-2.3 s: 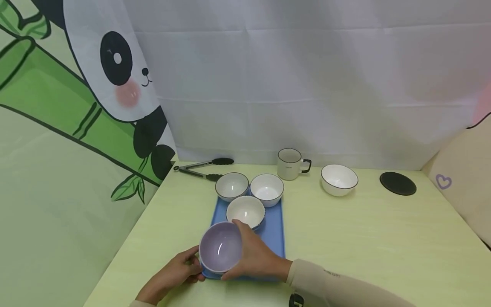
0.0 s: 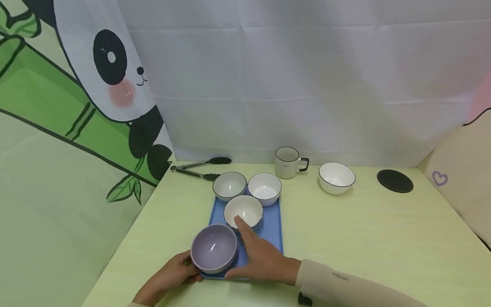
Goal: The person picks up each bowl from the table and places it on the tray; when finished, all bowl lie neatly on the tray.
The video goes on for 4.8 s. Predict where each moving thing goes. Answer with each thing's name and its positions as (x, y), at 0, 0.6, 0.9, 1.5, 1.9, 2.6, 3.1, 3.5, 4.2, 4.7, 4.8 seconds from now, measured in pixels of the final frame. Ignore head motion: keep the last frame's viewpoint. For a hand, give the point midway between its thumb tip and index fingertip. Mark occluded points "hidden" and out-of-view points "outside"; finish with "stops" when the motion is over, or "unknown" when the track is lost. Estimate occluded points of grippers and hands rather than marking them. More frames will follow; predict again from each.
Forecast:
large white bowl with dark rim: (337, 178) (337, 178) (337, 178) (337, 178) (337, 178) (336, 179) (336, 181) (337, 181) (311, 195) (296, 214) (294, 218)
right hand: (225, 241) (312, 182) (333, 180) unknown

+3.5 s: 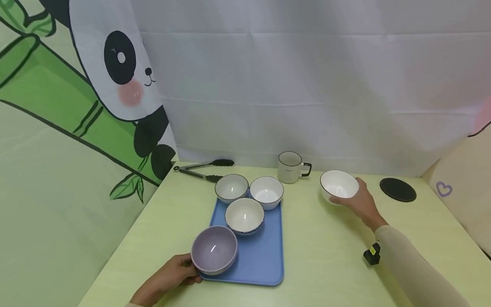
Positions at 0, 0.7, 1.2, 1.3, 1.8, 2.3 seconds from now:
large white bowl with dark rim: (339, 187) (312, 199) (297, 217) (295, 221) (279, 240) (267, 249)
right hand: (334, 186) (310, 199) (295, 217) (293, 220) (277, 237) (267, 244)

